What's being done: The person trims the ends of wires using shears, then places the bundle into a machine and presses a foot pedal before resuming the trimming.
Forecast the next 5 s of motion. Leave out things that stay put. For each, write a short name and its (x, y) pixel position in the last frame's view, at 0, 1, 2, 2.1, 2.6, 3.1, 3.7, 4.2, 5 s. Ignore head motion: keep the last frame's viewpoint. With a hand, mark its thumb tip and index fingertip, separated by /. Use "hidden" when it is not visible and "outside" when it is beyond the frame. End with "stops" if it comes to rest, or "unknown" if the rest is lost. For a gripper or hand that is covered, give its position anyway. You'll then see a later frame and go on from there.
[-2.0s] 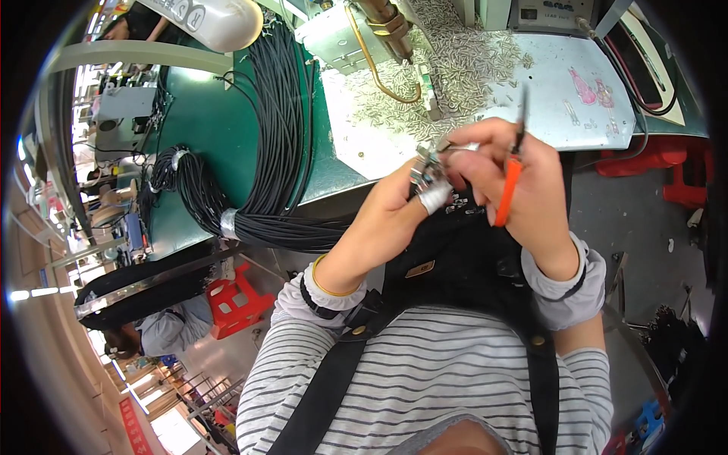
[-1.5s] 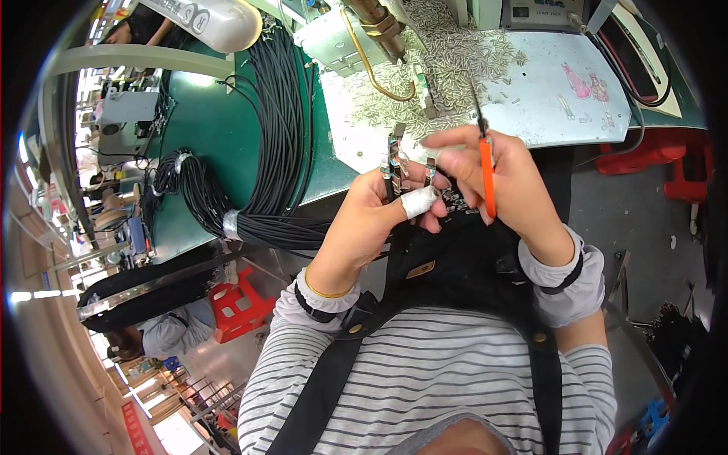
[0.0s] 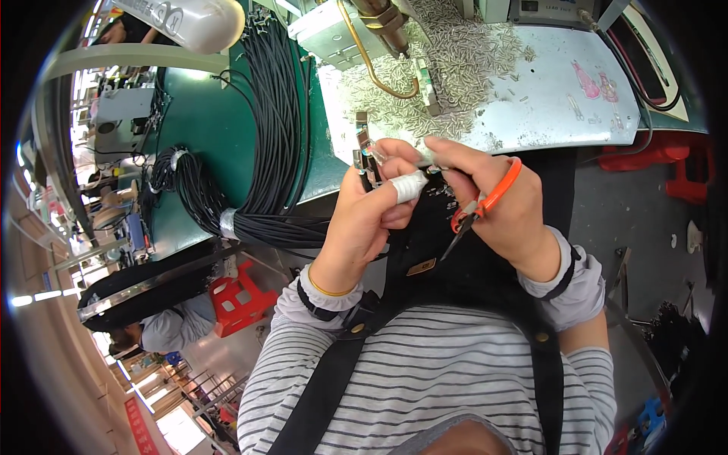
left hand: (423, 183)/(419, 161) (424, 188)/(424, 172) (417, 171)/(411, 153) (415, 157)/(413, 145) (401, 88)/(402, 82) (400, 86)/(392, 86) (403, 138)/(418, 126) (412, 172)/(419, 140) (419, 178)/(419, 146)
right hand: (449, 170)/(445, 156) (450, 178)/(450, 162) (434, 208)/(461, 214) (436, 203)/(462, 212) (430, 78)/(438, 87) (431, 78)/(432, 87) (450, 99)/(453, 120) (473, 150)/(475, 199) (463, 207)/(496, 276)

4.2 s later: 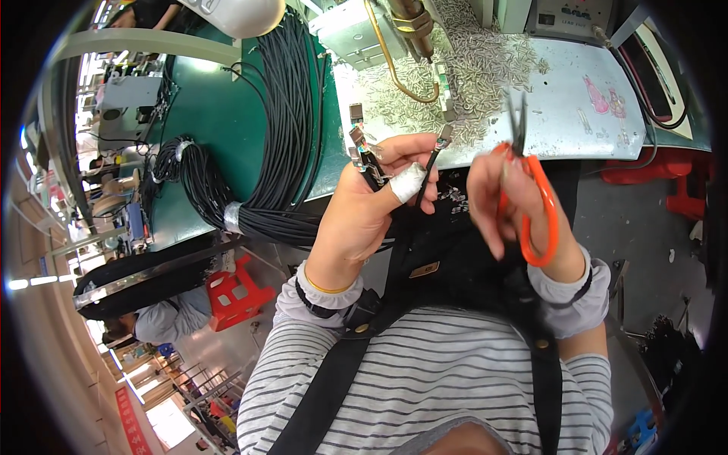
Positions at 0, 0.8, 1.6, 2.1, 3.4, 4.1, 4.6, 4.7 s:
left hand: (427, 176)/(434, 144) (433, 183)/(435, 150) (456, 215)/(473, 195) (452, 197)/(449, 172) (431, 180)/(424, 166) (417, 152)/(417, 143) (418, 87)/(414, 85) (417, 89)/(413, 87)
right hand: (489, 158)/(486, 206) (477, 213)/(504, 282) (469, 159)/(462, 177) (472, 148)/(479, 163) (459, 177)/(461, 175) (443, 204)/(465, 223) (450, 81)/(452, 88) (450, 82)/(449, 88)

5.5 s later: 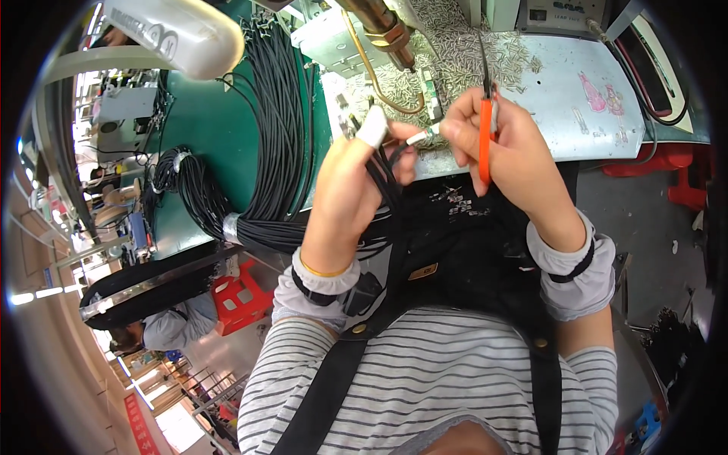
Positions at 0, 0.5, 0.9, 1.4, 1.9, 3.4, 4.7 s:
left hand: (404, 134)/(412, 127) (425, 185)/(425, 161) (424, 191)/(449, 178) (427, 185)/(446, 177) (439, 192)/(441, 170) (436, 192)/(430, 174) (418, 143)/(416, 130)
right hand: (450, 123)/(452, 132) (454, 149)/(463, 168) (449, 155)/(459, 201) (466, 152)/(468, 201) (470, 178)/(472, 196) (473, 178)/(461, 171) (466, 216)/(475, 209)

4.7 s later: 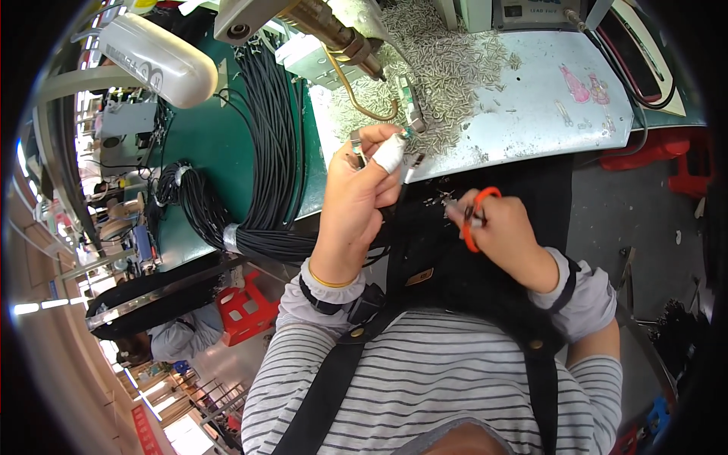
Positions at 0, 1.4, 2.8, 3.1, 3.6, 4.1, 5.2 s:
left hand: (400, 148)/(399, 136) (387, 104)/(386, 104) (437, 204)/(436, 171) (415, 199)/(420, 177) (413, 200)/(419, 179) (416, 181)/(413, 163) (418, 200)/(410, 183)
right hand: (456, 217)/(465, 210) (418, 93)/(419, 98) (435, 179)/(439, 174) (448, 161)/(444, 144) (446, 167)/(447, 176) (430, 182)/(440, 193) (438, 187)/(440, 182)

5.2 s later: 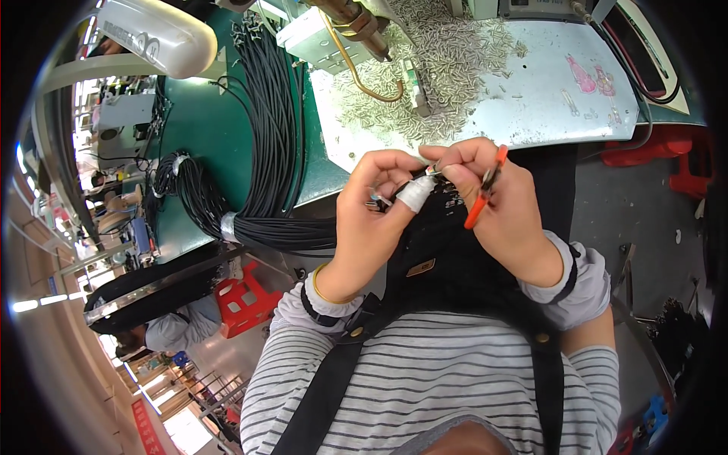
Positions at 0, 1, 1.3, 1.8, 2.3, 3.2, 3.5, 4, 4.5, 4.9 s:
left hand: (422, 187)/(414, 169) (388, 95)/(390, 92) (390, 90)/(387, 87) (387, 93)/(380, 92) (388, 125)/(392, 110) (402, 168)/(403, 155) (410, 174)/(410, 161) (420, 174)/(413, 154) (406, 167)/(402, 150) (389, 89)/(384, 86)
right hand: (442, 174)/(444, 168) (442, 101)/(449, 111) (419, 79)/(425, 85) (419, 83)/(422, 86) (451, 107)/(461, 111) (437, 164)/(428, 153) (445, 172)/(440, 158) (441, 149)/(438, 157) (428, 196)/(460, 218) (433, 85)/(444, 95)

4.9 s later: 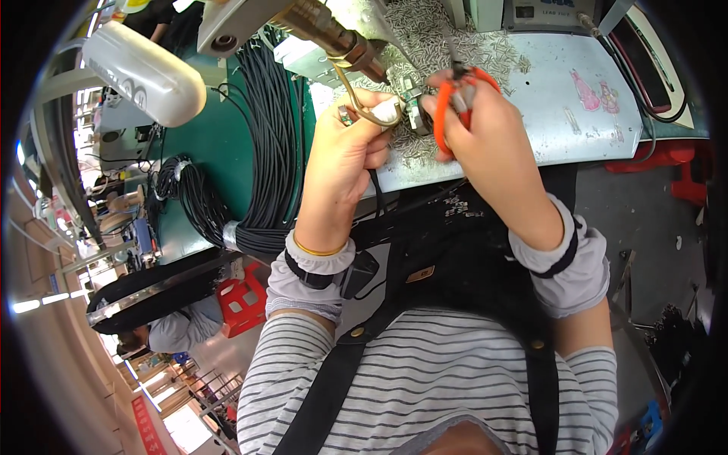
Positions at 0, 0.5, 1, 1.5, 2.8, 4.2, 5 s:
left hand: (390, 106)/(386, 102) (388, 110)/(380, 106) (384, 125)/(383, 116) (421, 204)/(421, 175) (416, 204)/(416, 186) (410, 177)/(412, 162) (383, 110)/(379, 103)
right hand: (434, 103)/(446, 112) (422, 100)/(429, 99) (436, 118)/(440, 119) (433, 176)/(435, 170) (439, 196)/(438, 186) (423, 222)/(442, 239) (422, 98)/(425, 98)

